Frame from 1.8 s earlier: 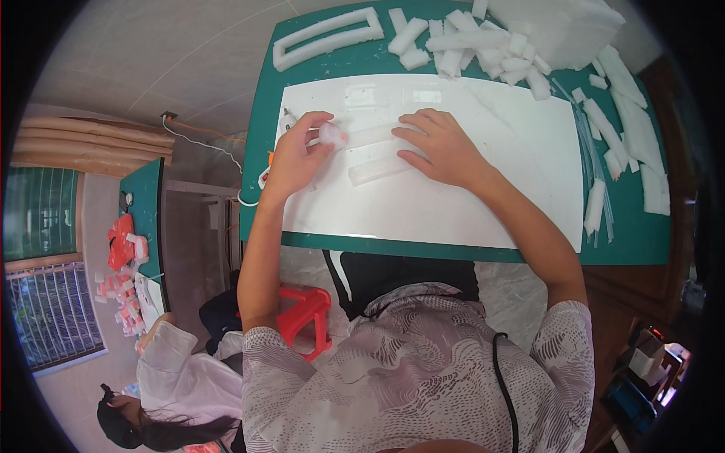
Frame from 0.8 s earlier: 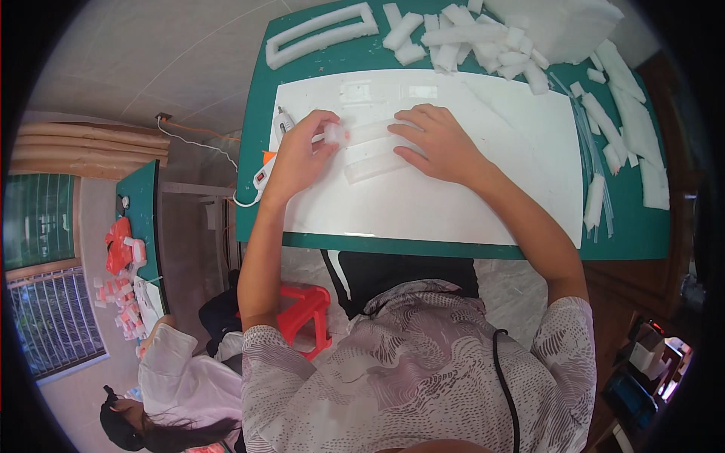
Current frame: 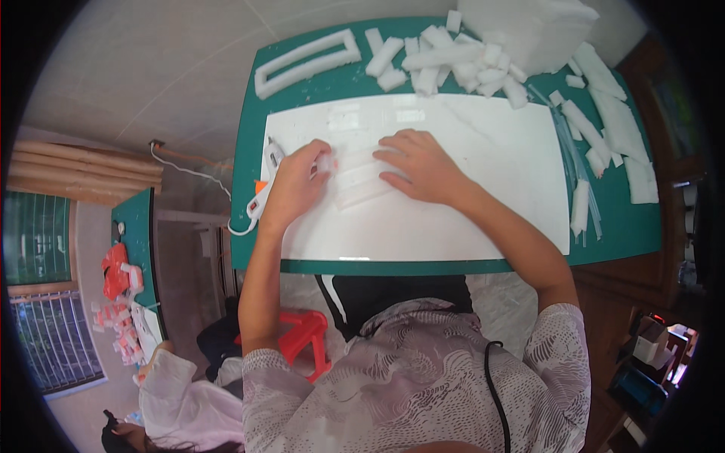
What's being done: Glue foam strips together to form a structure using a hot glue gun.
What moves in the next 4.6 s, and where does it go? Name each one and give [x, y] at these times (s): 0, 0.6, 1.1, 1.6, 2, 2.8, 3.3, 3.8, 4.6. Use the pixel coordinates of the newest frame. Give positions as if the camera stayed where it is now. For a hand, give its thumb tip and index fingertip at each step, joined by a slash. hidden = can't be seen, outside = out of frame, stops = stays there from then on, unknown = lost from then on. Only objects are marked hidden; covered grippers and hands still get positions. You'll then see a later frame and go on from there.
long white foam strip: [360, 157] [369, 152] [370, 152] [371, 151] [365, 151] [363, 155] [389, 211] [366, 175] [374, 155]
small white foam block: [326, 163] [327, 157] [329, 154] [335, 153] [324, 152] [316, 154] [333, 170] [406, 139] [422, 132]
left hand: [327, 174]/[328, 152] [330, 174]/[332, 137] [332, 172]/[333, 136] [341, 171]/[336, 131] [332, 166]/[326, 130] [329, 170]/[313, 132] [332, 192]/[323, 126] [346, 173]/[339, 118] [269, 206]/[267, 177]
right hand: [387, 175]/[380, 156] [397, 154]/[394, 134] [401, 143]/[398, 138] unknown

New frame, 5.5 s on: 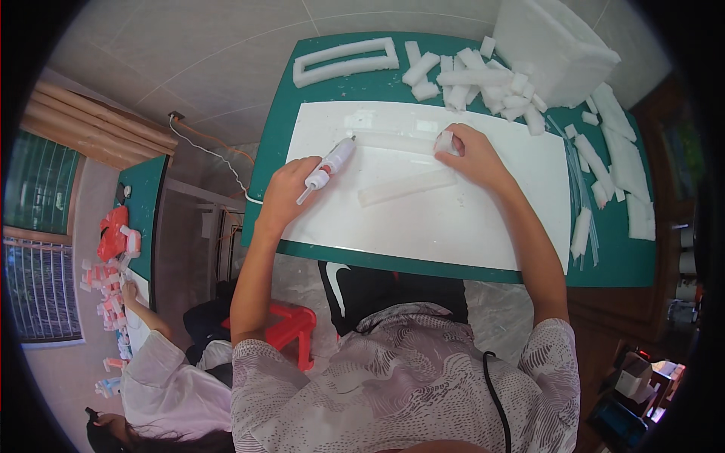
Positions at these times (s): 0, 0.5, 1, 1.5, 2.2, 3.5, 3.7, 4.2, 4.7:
white hot glue gun: [330, 165] [331, 161] [330, 159] [327, 170] [306, 170] [322, 170] stops
small white foam block: [425, 91] [425, 91] [425, 91] [425, 91] [425, 91] [425, 91] [425, 91] [410, 91] [354, 125]
left hand: [323, 179]/[319, 165] [328, 172]/[319, 166] [328, 171]/[316, 166] [323, 182]/[313, 175] [308, 182]/[295, 175] [353, 126]/[355, 113] [413, 100]/[418, 84] [406, 95]/[411, 78] [355, 113]/[357, 108]

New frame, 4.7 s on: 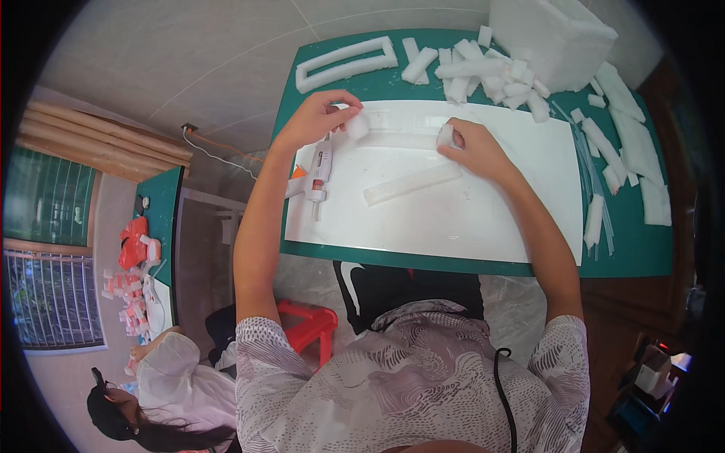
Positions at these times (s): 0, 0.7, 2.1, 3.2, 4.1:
left hand: [357, 114]/[359, 109] [344, 132]/[355, 117] [355, 144]/[364, 129] [362, 144]/[369, 121] [360, 145]/[369, 123]

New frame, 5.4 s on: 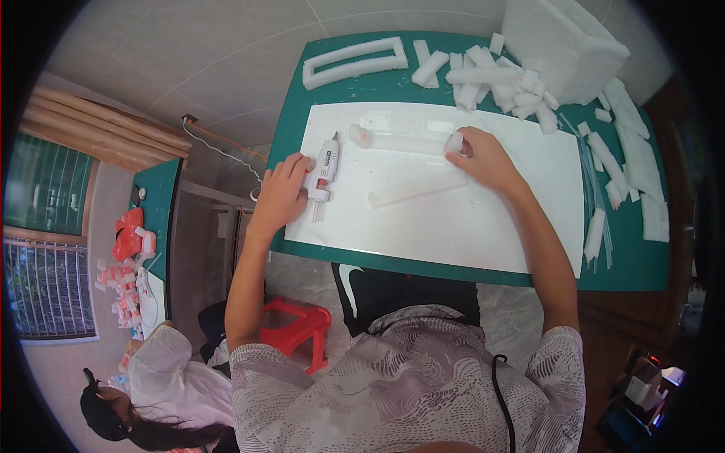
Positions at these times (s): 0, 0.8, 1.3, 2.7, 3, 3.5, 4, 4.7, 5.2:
white hot glue gun: [324, 168] [320, 155] [322, 156] [426, 154] [425, 152] [418, 162] [318, 193] [329, 174] [329, 174]
long white foam strip: [407, 144] [403, 144] [403, 144] [391, 142] [390, 142] [391, 142] [404, 144] stops
long white foam strip: [418, 188] [418, 188] [418, 188] [418, 188] [418, 188] [418, 188] [418, 188] [423, 183] [408, 169]
left hand: [296, 192]/[305, 162] [313, 174]/[304, 170] [314, 175]/[304, 173] [404, 173]/[397, 164] [404, 171]/[394, 164] [394, 181]/[387, 170] [300, 221]/[301, 198] [423, 205]/[430, 182] [415, 184]/[433, 165]
right hand: [450, 156]/[464, 151] [450, 158]/[460, 148] [450, 158]/[460, 148] [445, 159]/[455, 147] [445, 158]/[456, 151] [445, 159]/[452, 143] [449, 158]/[457, 147] stops

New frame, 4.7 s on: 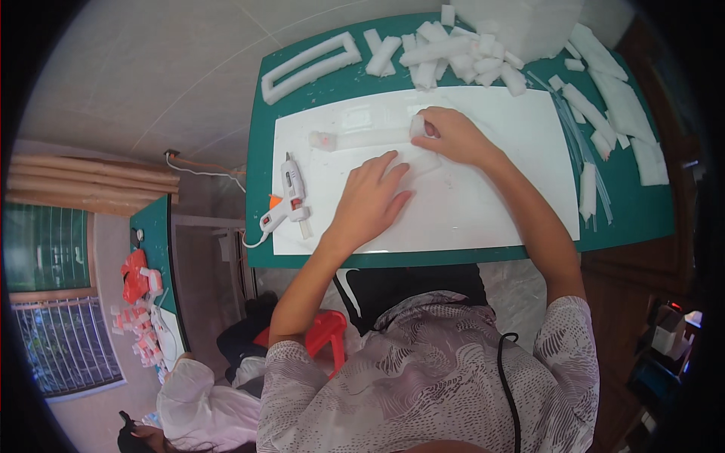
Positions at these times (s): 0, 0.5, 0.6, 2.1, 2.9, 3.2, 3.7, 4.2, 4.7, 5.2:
long white foam strip: [372, 137] [369, 136] [377, 134] [387, 138] [370, 140] stops
long white foam strip: [402, 172] [384, 161] [376, 130] [379, 116] [370, 124] stops
left hand: [401, 196]/[403, 171] [388, 176]/[402, 154] [379, 150]/[403, 130] [362, 124]/[374, 105] [329, 133]/[328, 121] stops
right hand: [417, 142]/[426, 130] [417, 143]/[426, 132] [416, 143]/[428, 133] [417, 126]/[421, 131] [421, 123]/[424, 132] [420, 124]/[423, 133] [419, 124]/[424, 132] [415, 118]/[422, 131] stops

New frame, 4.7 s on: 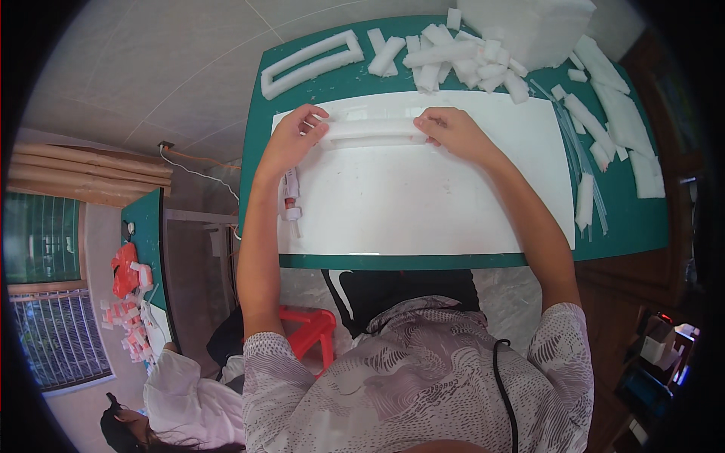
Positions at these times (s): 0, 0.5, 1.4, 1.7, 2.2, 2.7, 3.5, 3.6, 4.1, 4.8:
long white foam strip: [373, 142] [372, 141] [383, 140] [380, 147] [387, 155] [385, 160] [303, 82] [306, 82] [317, 74] [319, 80]
long white foam strip: [373, 128] [371, 128] [377, 116] [376, 124] [380, 132] [379, 134] [287, 62] [293, 67] [304, 53] [308, 63]
small white foam block: [420, 134] [420, 132] [423, 116] [421, 125] [425, 130] [420, 133] [327, 38] [332, 50] [340, 43] [347, 51]
small white foam block: [324, 135] [323, 136] [333, 142] [332, 149] [338, 159] [338, 163] [262, 112] [264, 106] [283, 86] [286, 91]
left hand: [327, 129]/[327, 120] [326, 129]/[323, 119] [339, 161]/[335, 119] [340, 169]/[336, 126] [346, 176]/[338, 131] [345, 183]/[339, 136] [281, 120]/[255, 88] [279, 115]/[261, 83] [290, 83]/[275, 54] [337, 176]/[338, 154]
right hand: [416, 122]/[423, 132] [414, 121]/[419, 132] [422, 138]/[416, 91] [424, 145]/[413, 102] [424, 151]/[415, 115] [420, 154]/[406, 111] [423, 132]/[421, 115] [421, 133]/[418, 117] [419, 133]/[418, 119] [421, 120]/[420, 84]

